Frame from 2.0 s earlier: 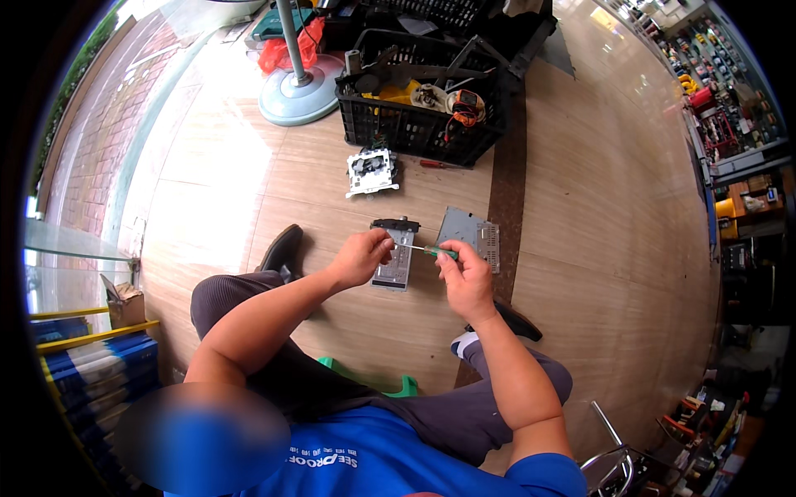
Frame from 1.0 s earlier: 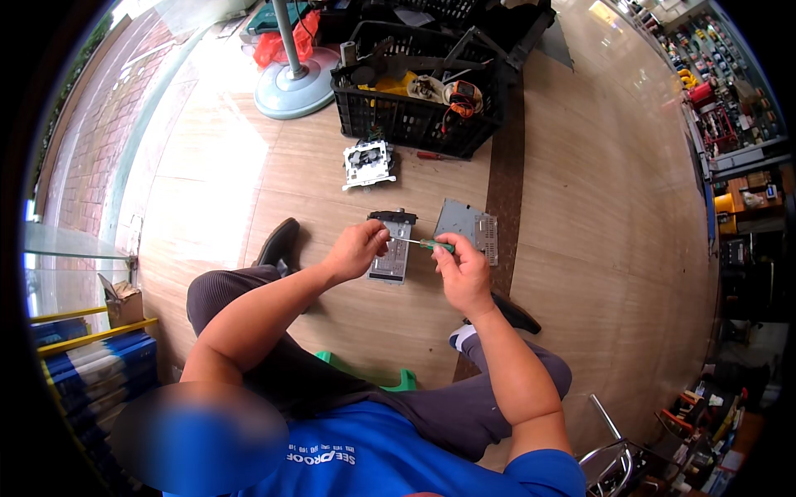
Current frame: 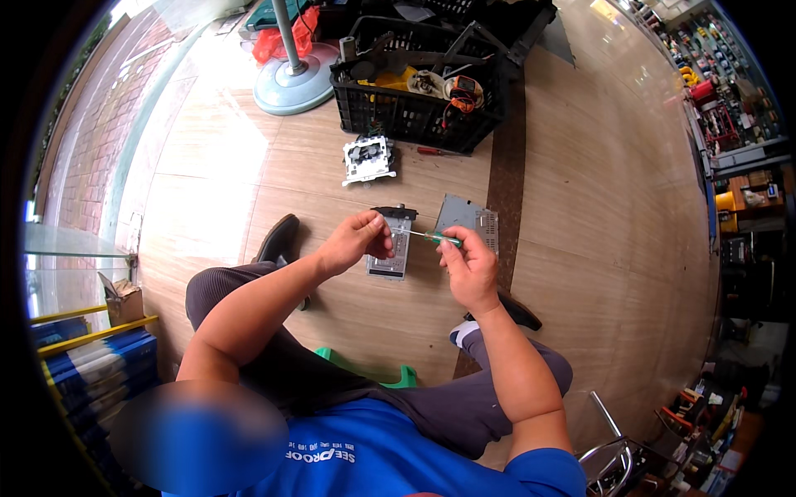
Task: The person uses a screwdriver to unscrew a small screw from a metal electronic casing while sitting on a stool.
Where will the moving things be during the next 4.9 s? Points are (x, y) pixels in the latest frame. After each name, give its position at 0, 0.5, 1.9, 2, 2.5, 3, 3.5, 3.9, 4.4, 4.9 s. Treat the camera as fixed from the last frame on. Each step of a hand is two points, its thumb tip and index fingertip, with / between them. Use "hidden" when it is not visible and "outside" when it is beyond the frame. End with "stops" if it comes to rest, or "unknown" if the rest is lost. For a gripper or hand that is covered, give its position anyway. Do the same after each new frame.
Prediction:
left hand: (380, 215)/(385, 233) (381, 217)/(388, 236) (386, 228)/(387, 237) (386, 228)/(387, 237) (390, 230)/(390, 237) (390, 231)/(390, 238) (388, 227)/(389, 237) (390, 229)/(390, 238) (390, 232)/(391, 237) (388, 224)/(389, 240)

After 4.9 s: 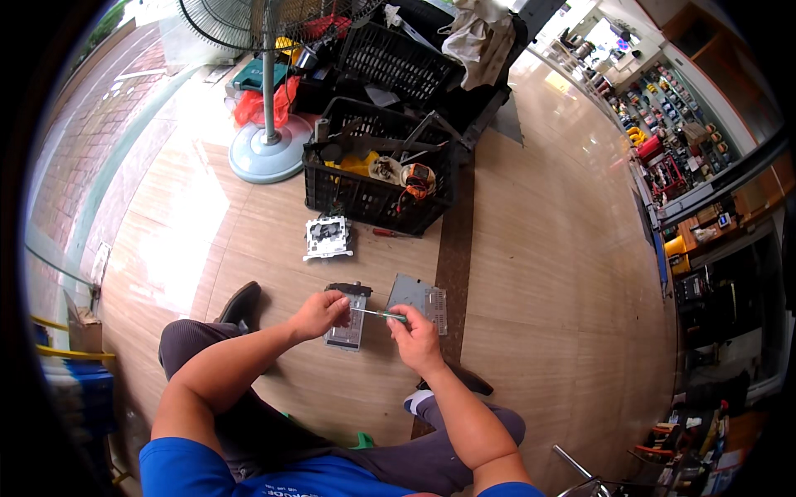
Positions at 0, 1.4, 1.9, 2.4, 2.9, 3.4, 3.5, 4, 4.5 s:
right hand: (391, 319)/(392, 312) (394, 319)/(394, 312) (397, 310)/(396, 303) (405, 311)/(405, 305) (397, 319)/(396, 312) stops

